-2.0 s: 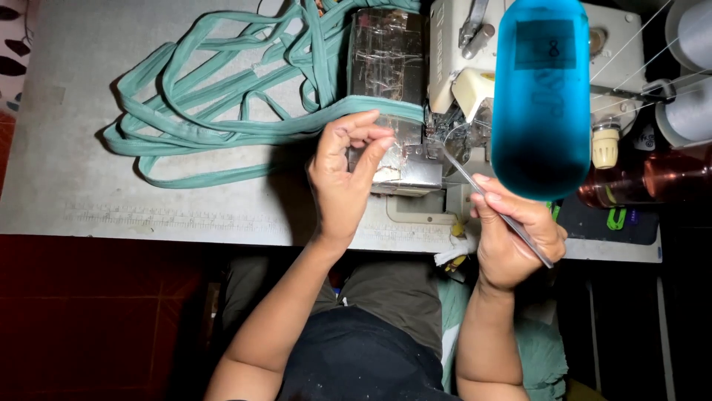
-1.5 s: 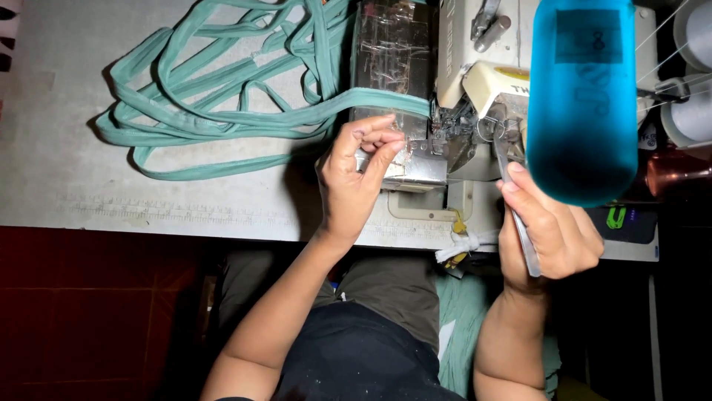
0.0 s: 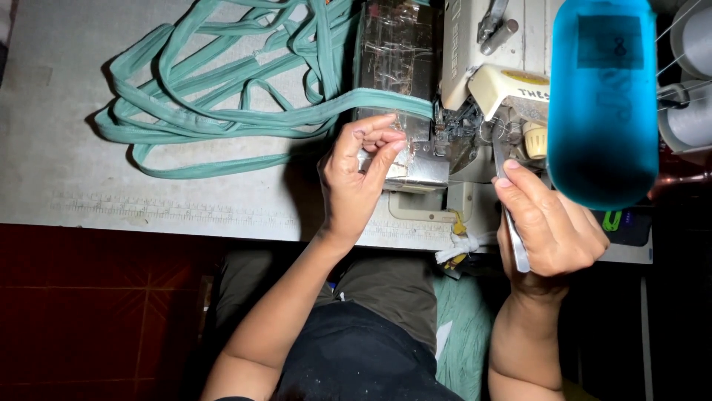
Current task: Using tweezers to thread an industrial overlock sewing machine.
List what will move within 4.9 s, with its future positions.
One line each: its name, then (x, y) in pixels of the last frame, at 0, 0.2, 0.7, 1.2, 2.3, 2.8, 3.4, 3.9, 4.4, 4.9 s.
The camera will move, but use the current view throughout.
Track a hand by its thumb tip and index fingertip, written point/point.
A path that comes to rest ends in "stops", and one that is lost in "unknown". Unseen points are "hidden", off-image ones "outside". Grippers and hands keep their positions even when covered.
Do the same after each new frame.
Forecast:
metal tweezers: (508, 204) (506, 205) (504, 202) (507, 206) (504, 202) (502, 205) (528, 222) (550, 232) stops
white sewing thread: (487, 125) (485, 126) (486, 127) (486, 127) (486, 128) (485, 128) (478, 133) (482, 142) (473, 147) (473, 150)
left hand: (400, 143)/(390, 120) (399, 143)/(389, 119) (398, 143)/(388, 119) (398, 142)/(388, 118) (397, 142)/(389, 118) (398, 143)/(389, 119) (424, 150)/(416, 119) (463, 154)/(464, 120) (456, 153)/(444, 118) (451, 153)/(440, 115)
right hand: (513, 180)/(498, 184) (515, 195)/(494, 184) (519, 191)/(492, 181) (518, 182)/(496, 181) (513, 176)/(493, 178) (512, 183)/(491, 185) (508, 195)/(511, 195) (512, 205)/(531, 215) (502, 208)/(531, 218) (511, 203)/(531, 215)

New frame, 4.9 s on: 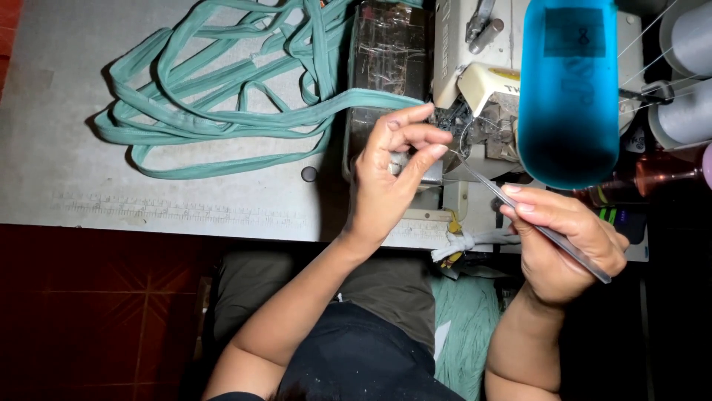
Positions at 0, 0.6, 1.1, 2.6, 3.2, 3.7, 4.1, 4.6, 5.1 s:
metal tweezers: (536, 223) (528, 192) (528, 201) (543, 184) (539, 180) (557, 172) (566, 166) (569, 161) (570, 160)
white sewing thread: (462, 145) (473, 126) (470, 129) (471, 122) (470, 125) (474, 126) (476, 122) stops
left hand: (441, 147)/(429, 110) (408, 135)/(404, 105) (407, 134)/(405, 107) (446, 163)/(473, 152) (438, 160)/(462, 148) (438, 158)/(459, 147) (449, 166)/(472, 144) (451, 168)/(472, 151) (450, 169)/(473, 153)
right hand: (500, 196)/(518, 207) (503, 160)/(513, 171) (508, 171)/(509, 180) (519, 157)/(516, 168) (512, 160)/(508, 169) (531, 150)/(530, 164) (541, 154)/(545, 160) (551, 149)/(549, 159) (546, 150)/(548, 158)

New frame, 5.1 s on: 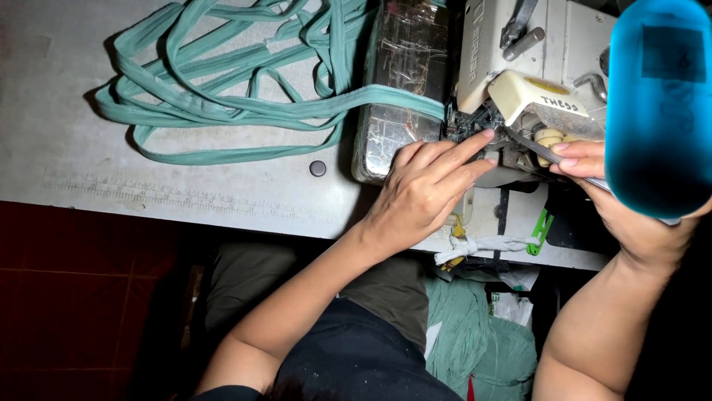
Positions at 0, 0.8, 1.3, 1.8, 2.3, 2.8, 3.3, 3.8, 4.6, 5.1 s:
metal tweezers: (587, 177) (582, 173) (582, 171) (598, 204) (555, 233) (557, 240) (588, 244) (568, 229) (549, 227) (532, 221)
white sewing thread: (500, 130) hidden hidden (466, 119) (455, 141) (475, 140) (503, 165) (491, 136) (482, 144) (485, 148)
left hand: (465, 176)/(491, 162) (474, 128)/(492, 113) (481, 112)/(491, 110) (431, 115)/(429, 107) (409, 144)/(420, 148) (455, 156)/(446, 159) (494, 183)/(493, 190) (479, 155)/(478, 121) (478, 164)/(480, 136) (478, 164)/(480, 141)
right hand: (564, 165)/(566, 173) (542, 161)/(557, 159) (572, 161)/(570, 142) (562, 180)/(595, 186) (532, 218)/(560, 228) (534, 227)/(556, 235) (575, 236)/(598, 249) (560, 222)/(578, 227) (540, 224)/(553, 227) (519, 212)/(534, 218)

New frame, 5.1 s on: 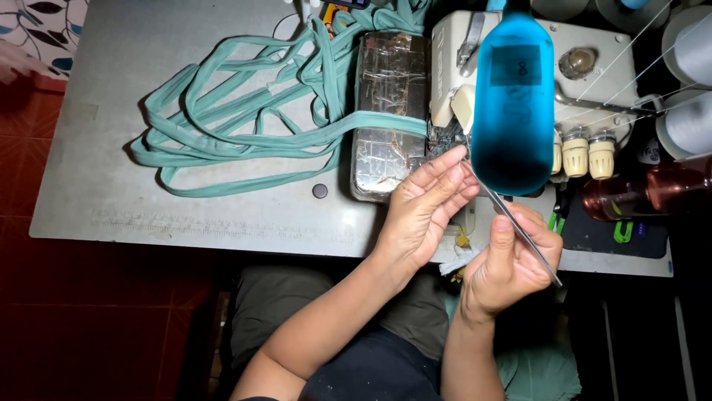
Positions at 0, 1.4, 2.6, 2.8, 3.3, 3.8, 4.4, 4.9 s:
metal tweezers: (515, 223) (506, 231) (495, 189) stops
white sewing thread: (464, 158) (459, 167) (469, 137) (472, 137) (471, 137) (471, 138) (455, 135) (444, 144)
left hand: (459, 174)/(461, 152) (450, 163)/(464, 154) (363, 149)/(369, 135) stops
right hand: (502, 215)/(517, 220) (493, 220)/(505, 229) (479, 163)/(485, 170) (481, 164)/(488, 169) stops

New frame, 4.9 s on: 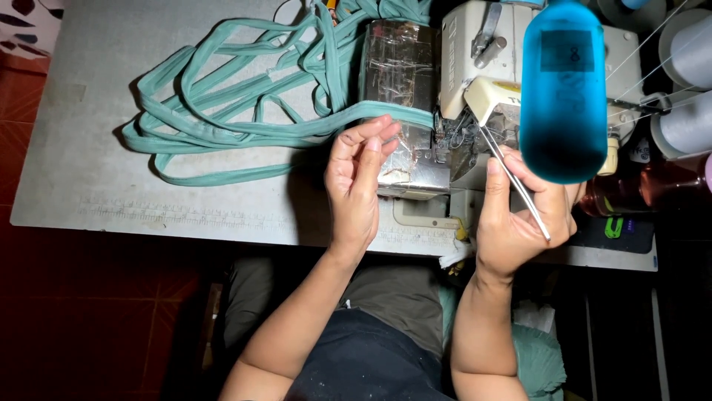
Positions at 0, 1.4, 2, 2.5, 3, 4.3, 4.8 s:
metal tweezers: (515, 182) (511, 178) (515, 183) (537, 194) (493, 168) (528, 225) (538, 254)
left hand: (375, 141)/(381, 127) (422, 127)/(433, 112) (421, 129)/(430, 114) (448, 148)/(450, 128) (439, 153)/(443, 131) (436, 153)/(433, 116) (428, 152)/(431, 121)
right hand: (498, 153)/(507, 158) (489, 151)/(498, 164) (490, 152)/(498, 168) (514, 177)/(531, 184) (485, 141)/(488, 152) (515, 210)/(526, 218) (528, 237)/(532, 238)

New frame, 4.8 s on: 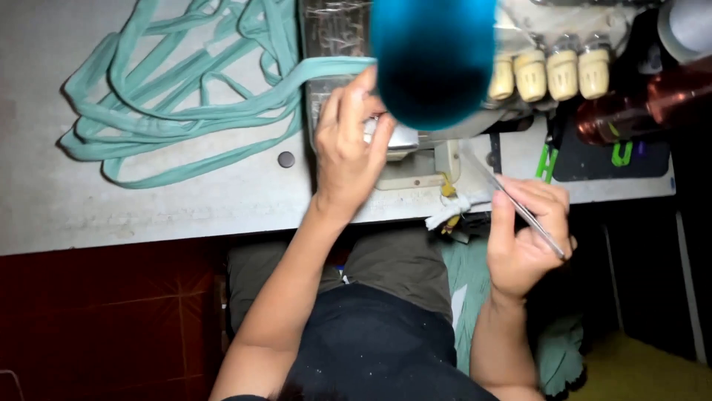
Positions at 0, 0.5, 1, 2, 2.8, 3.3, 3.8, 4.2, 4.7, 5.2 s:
metal tweezers: (516, 205) (473, 116) (465, 107) (474, 132) (458, 193) (501, 240) (513, 199) (443, 134) (405, 113) (439, 100)
white sewing thread: hidden hidden hidden hidden hidden hidden (385, 92) (392, 80) stops
left hand: (382, 108)/(373, 71) (400, 108)/(395, 88) (394, 109)/(382, 88) (376, 117)/(370, 91) (382, 110)/(375, 82) (385, 112)/(376, 80) (371, 103)/(345, 70) (378, 108)/(345, 61) stops
right hand: (504, 187)/(508, 188) (450, 90)/(462, 94) (446, 80)/(448, 83) (446, 100)/(451, 102) (451, 179)/(452, 185) (491, 220)/(495, 225) (498, 175)/(518, 189) (432, 106)/(439, 120) (396, 86)/(401, 88) (419, 64)/(420, 78)

